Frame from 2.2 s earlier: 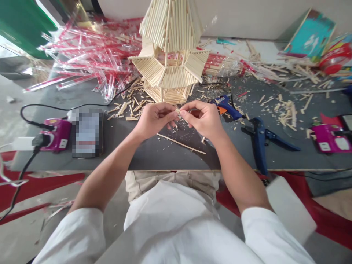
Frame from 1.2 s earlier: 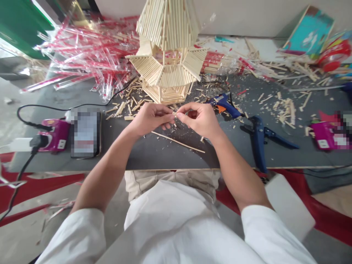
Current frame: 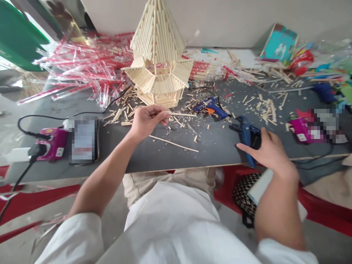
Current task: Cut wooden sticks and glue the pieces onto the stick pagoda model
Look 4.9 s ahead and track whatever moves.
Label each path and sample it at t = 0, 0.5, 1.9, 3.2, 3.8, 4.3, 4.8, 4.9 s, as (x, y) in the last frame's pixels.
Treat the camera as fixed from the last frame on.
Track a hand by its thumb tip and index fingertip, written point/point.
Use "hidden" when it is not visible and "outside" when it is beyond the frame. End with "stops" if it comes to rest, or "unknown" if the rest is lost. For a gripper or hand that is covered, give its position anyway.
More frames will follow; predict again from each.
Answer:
blue cutting pliers: (247, 135) hidden (172, 124) (172, 122) (175, 120) (238, 113) (243, 120) (246, 116)
thin wooden stick: (183, 114) (185, 111) (184, 108) (181, 109) (180, 116) (178, 122) stops
left hand: (169, 113)/(167, 113) (170, 110)/(168, 111) (166, 110)/(165, 108) (167, 111)/(168, 111) (165, 108)/(164, 109) (169, 113)/(169, 115) (175, 119)/(172, 120) (176, 119)/(173, 121)

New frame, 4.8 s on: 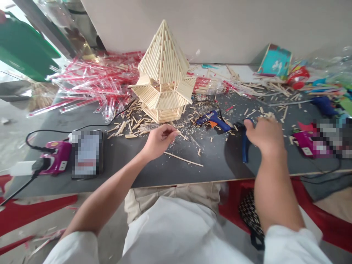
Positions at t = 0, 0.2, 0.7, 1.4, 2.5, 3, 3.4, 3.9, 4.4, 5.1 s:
blue hot glue gun: (215, 120) (215, 120) (215, 120) (215, 120) (215, 111) (207, 109) stops
short wooden stick: hidden hidden hidden (216, 93) (185, 152) stops
left hand: (179, 133)/(176, 134) (180, 133)/(177, 134) (179, 132)/(177, 134) (172, 125)/(169, 128) (177, 126)/(174, 137) (177, 128)/(173, 132) (177, 128)/(169, 135) (175, 127)/(170, 132) (175, 129)/(170, 130) (177, 131)/(170, 130)
right hand: (247, 121)/(254, 122) (239, 86)/(236, 87) unknown

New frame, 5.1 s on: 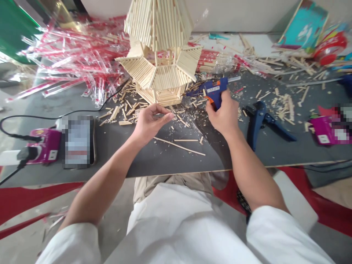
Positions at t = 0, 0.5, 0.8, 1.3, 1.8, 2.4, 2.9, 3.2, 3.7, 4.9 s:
blue hot glue gun: (215, 89) (215, 90) (216, 90) (217, 90) (217, 90) (219, 91) (227, 95) stops
left hand: (176, 117)/(168, 116) (177, 117)/(169, 116) (177, 117)/(169, 116) (177, 116)/(169, 116) (178, 117)/(169, 116) (176, 121)/(167, 116) (177, 120)/(167, 111) (182, 131)/(170, 117) (182, 127)/(176, 117) (179, 122)/(173, 115)
right hand: (207, 102)/(213, 89) (209, 103)/(214, 90) (210, 104)/(214, 93) (209, 103)/(215, 90) (209, 103)/(214, 91) (207, 104)/(216, 96) (218, 100)/(224, 95) (178, 128)/(168, 127) (176, 125)/(176, 121) (176, 125)/(174, 121)

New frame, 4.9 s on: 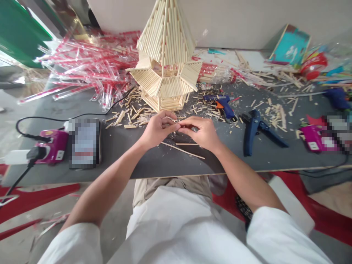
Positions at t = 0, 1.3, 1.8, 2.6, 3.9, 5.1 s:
tiny wooden stick piece: (179, 123) (182, 105) stops
left hand: (181, 127)/(175, 120) (179, 124)/(177, 126) stops
right hand: (178, 130)/(176, 126) (184, 107)/(179, 103) stops

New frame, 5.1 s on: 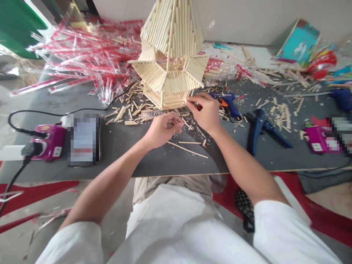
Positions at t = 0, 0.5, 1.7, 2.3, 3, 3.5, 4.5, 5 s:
blue hot glue gun: (229, 103) (229, 103) (229, 103) (229, 103) (229, 103) (228, 102) (196, 112) (189, 114)
left hand: (184, 124)/(182, 126) (183, 119)/(181, 114) (184, 110)/(185, 106) (181, 126)/(179, 127) (174, 123)/(176, 122) (169, 126)/(170, 129) (171, 124)/(168, 113) (172, 118)/(171, 120)
right hand: (187, 103)/(185, 100) (187, 105)/(185, 101) (188, 103)/(185, 101) (188, 105)/(183, 100) (209, 97)/(204, 97) (215, 103)/(226, 105) (185, 125)/(192, 124) (179, 124)/(187, 126)

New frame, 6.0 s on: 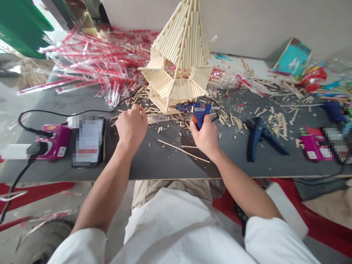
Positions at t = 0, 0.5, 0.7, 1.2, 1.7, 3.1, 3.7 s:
blue hot glue gun: (199, 111) (199, 111) (199, 111) (199, 111) (200, 113) (237, 114) (237, 116)
tiny wooden stick piece: (161, 115) (158, 115) (158, 115) (159, 113) (162, 112) (168, 115) (172, 123)
left hand: (143, 111)/(141, 112) (153, 117)/(154, 108) (156, 121)/(157, 108) (157, 121)/(158, 109) (160, 116)/(159, 110) (168, 119)/(169, 114) (176, 124)/(172, 121)
right hand: (191, 121)/(198, 121) (193, 122)/(197, 120) (193, 122)/(197, 120) (193, 123)/(197, 120) (195, 125)/(199, 119) (222, 124)/(229, 125) (176, 130)/(173, 126)

